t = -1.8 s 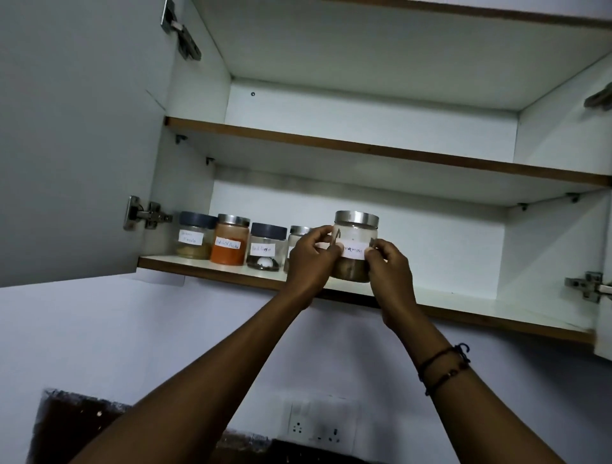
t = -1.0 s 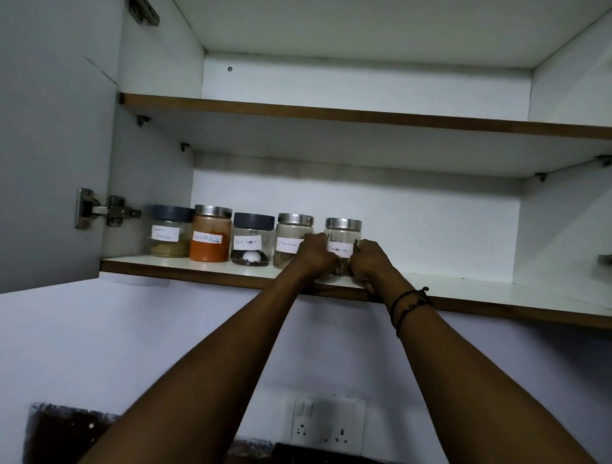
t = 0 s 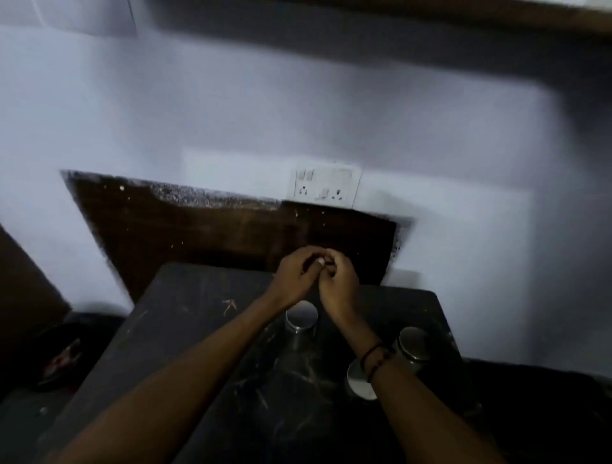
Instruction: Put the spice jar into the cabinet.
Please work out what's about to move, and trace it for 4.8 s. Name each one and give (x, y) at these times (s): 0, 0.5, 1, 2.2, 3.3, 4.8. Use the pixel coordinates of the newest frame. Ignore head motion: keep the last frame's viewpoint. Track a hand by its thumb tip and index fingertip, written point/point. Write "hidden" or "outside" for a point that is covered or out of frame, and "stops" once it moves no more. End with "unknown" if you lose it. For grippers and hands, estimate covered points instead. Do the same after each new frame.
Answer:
steel-lidded jar of cloves: (301, 323) (301, 321) (298, 313) (333, 223) outside hidden
left hand: (319, 261)/(327, 255) (307, 329)/(293, 308) (304, 322)/(288, 299) (302, 185)/(336, 195) outside (391, 326)/(400, 319)
right hand: (323, 265)/(323, 251) (317, 328)/(322, 311) (314, 330)/(312, 314) (344, 245)/(355, 219) outside (397, 327)/(397, 319)

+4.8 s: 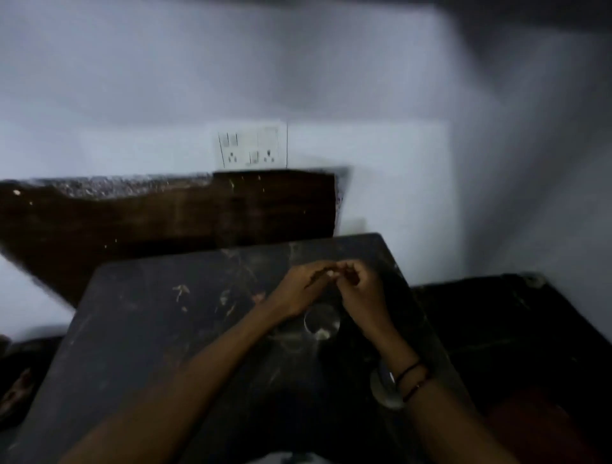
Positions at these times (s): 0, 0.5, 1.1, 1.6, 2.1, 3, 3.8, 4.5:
steel-lidded jar of black pepper: (321, 327) (320, 337) (314, 331) (297, 343) (308, 247) outside outside outside
left hand: (330, 274)/(338, 266) (316, 334)/(301, 317) (291, 308)/(303, 316) (278, 322)/(300, 327) (297, 243)/(307, 240) outside outside (382, 61)/(397, 47)
right hand: (336, 274)/(335, 267) (324, 359)/(336, 324) (307, 348)/(328, 330) (311, 351)/(314, 338) (323, 260)/(329, 245) outside outside (381, 67)/(377, 48)

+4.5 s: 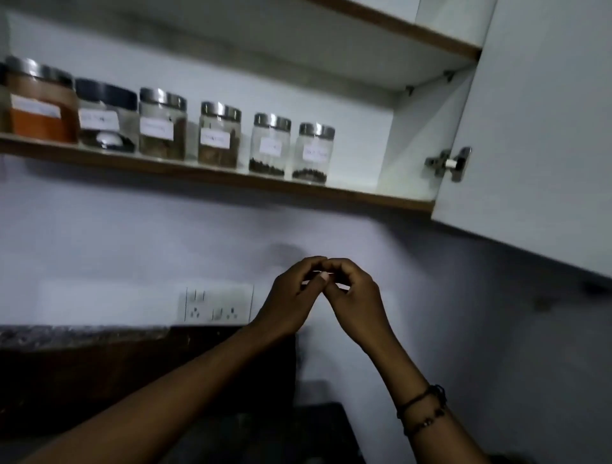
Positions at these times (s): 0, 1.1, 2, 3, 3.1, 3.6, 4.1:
gray-lidded jar of coriander powder: hidden outside outside (352, 156) (359, 125) (365, 137) (363, 152)
left hand: (323, 273)/(334, 264) outside outside (343, 154)/(339, 154) (349, 134)/(335, 139) (360, 150)/(348, 148) (365, 176)/(350, 157)
right hand: (322, 278)/(318, 267) outside outside (382, 188)/(384, 182) (386, 168)/(390, 160) (373, 167)/(384, 152) (366, 182)/(375, 166)

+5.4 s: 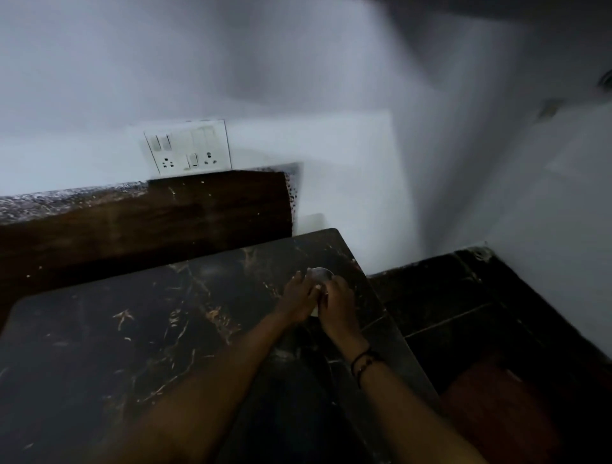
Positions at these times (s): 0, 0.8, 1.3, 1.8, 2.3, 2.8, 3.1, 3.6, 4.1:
steel-lidded jar of green fennel: (318, 289) (300, 293) (288, 301) (276, 315) (274, 300) (307, 74) outside outside outside
left hand: (316, 286)/(312, 272) (290, 280)/(292, 277) (264, 277)/(280, 283) (262, 302)/(267, 300) (255, 288)/(268, 287) (284, 65)/(283, 49) outside outside outside
right hand: (318, 289)/(315, 277) (318, 299)/(312, 283) (298, 311)/(301, 288) (289, 323)/(290, 304) (290, 310)/(290, 290) (336, 98)/(339, 74) outside outside outside

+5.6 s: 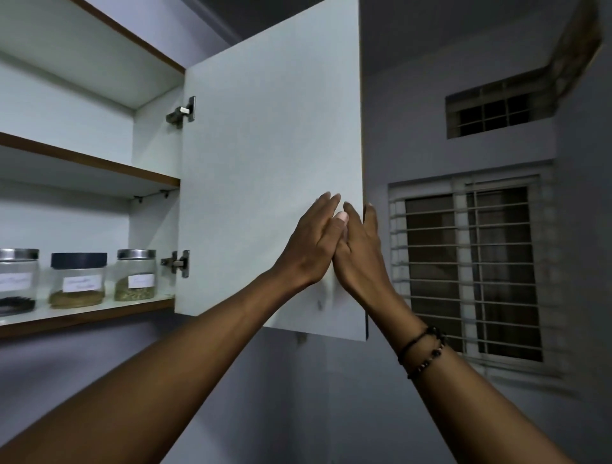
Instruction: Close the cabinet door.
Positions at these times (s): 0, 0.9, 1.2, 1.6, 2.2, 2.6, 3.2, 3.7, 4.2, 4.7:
wood-grain cabinet door with white inner face: (273, 177) (175, 154) (59, 144) (27, 160) (12, 164) (5, 164) outside hidden hidden hidden
left hand: (342, 214)/(341, 195) (169, 191)/(164, 133) outside outside outside outside unknown
right hand: (336, 219)/(345, 198) (156, 207)/(176, 149) outside outside outside outside unknown

